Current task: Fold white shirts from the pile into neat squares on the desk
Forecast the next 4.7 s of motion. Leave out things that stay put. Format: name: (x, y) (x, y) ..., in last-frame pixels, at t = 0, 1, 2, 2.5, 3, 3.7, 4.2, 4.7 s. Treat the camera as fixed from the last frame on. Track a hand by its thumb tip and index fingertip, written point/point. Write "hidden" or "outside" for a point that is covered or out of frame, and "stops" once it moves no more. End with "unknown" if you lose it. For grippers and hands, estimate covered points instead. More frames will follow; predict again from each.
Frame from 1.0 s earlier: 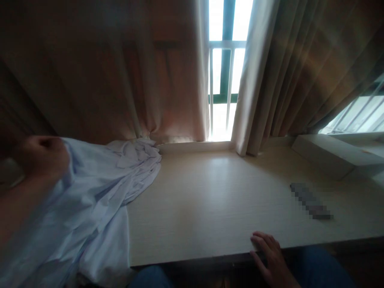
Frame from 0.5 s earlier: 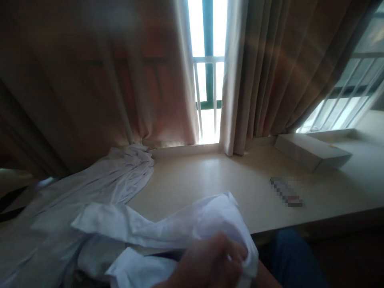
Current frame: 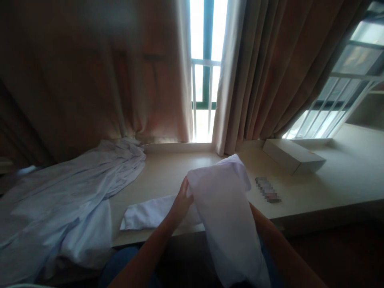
white long-sleeved collared shirt: (223, 212) (199, 177) (197, 203) (218, 215) hidden (199, 200) (199, 203) (199, 194)

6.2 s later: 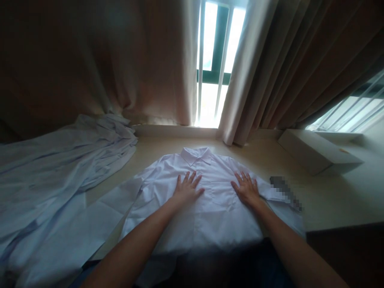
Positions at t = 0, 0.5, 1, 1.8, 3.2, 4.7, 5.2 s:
right hand: (233, 182)/(237, 173) (234, 178)/(237, 170) (216, 184)/(218, 174) (216, 190)/(217, 182) (210, 147)/(209, 147) (204, 150)/(206, 151) (205, 147)/(208, 147)

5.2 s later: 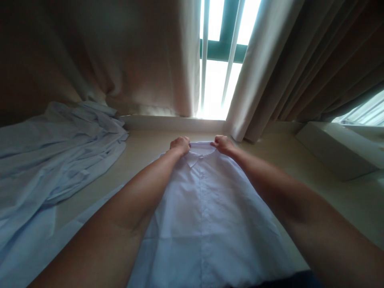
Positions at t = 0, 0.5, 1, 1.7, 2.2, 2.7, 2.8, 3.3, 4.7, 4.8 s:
left hand: (190, 146)/(189, 146) (188, 146)/(183, 144) (188, 150)/(189, 150) (183, 152)/(185, 150) (190, 142)/(187, 144) (165, 158)/(159, 158) (161, 157)/(155, 159) (194, 173)/(191, 160) unknown
right hand: (211, 144)/(214, 144) (213, 149)/(214, 151) (214, 152)/(216, 150) (215, 147)/(217, 148) (213, 143)/(214, 146) (204, 170)/(204, 159) (201, 169)/(202, 159) (221, 177)/(221, 167) (220, 175)/(217, 167) (220, 175)/(217, 167)

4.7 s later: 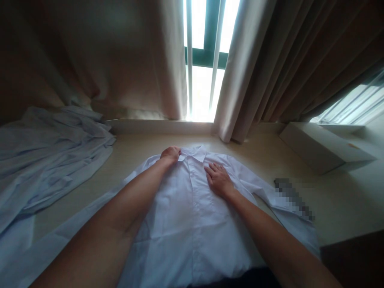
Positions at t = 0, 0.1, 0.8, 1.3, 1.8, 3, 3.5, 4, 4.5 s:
right hand: (207, 175)/(204, 168) (207, 175)/(204, 168) (207, 174)/(204, 167) (207, 175)/(204, 167) (208, 174)/(204, 167) (228, 199)/(229, 184) (204, 196)/(205, 180) (189, 190)/(188, 180) (184, 173)/(184, 164)

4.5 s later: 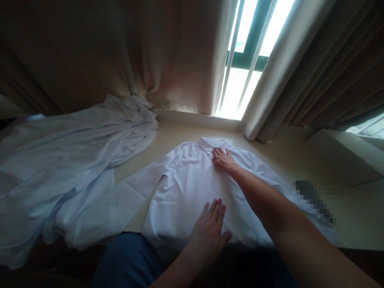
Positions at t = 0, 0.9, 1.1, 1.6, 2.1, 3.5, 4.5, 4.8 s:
left hand: (232, 235)/(227, 207) (226, 263)/(227, 225) (226, 263)/(227, 226) (227, 263)/(227, 225) (231, 265)/(227, 224) (229, 263)/(227, 224) (222, 261)/(228, 226) (226, 264)/(228, 226)
right hand: (213, 158)/(212, 151) (214, 157)/(213, 150) (214, 166)/(212, 156) (213, 194)/(215, 179) (208, 157)/(213, 150) (207, 160)/(212, 151) (213, 186)/(217, 172) (210, 163)/(215, 155)

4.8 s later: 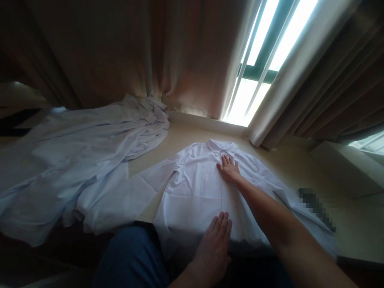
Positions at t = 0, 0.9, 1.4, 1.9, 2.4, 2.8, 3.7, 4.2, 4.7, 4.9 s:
white long-sleeved collared shirt: (218, 195) (217, 195) (219, 196) (219, 196) (219, 197) (217, 194) (226, 203) (223, 201) (217, 196) (215, 196)
left hand: (231, 258)/(235, 222) (181, 158)/(175, 157) (161, 157)/(155, 156) (171, 153)/(160, 151) (153, 187)/(137, 183) (141, 187)/(139, 187) (226, 154)/(225, 159) (220, 197)/(220, 189) (193, 168)/(192, 160) (189, 169)/(187, 160)
right hand: (218, 164)/(223, 157) (195, 168)/(200, 158) (203, 170)/(208, 160) (211, 169)/(214, 159) (234, 199)/(237, 186) (235, 199)/(237, 188) (235, 193)/(228, 187) (265, 164)/(260, 160) (260, 182)/(262, 182) (257, 183)/(255, 184)

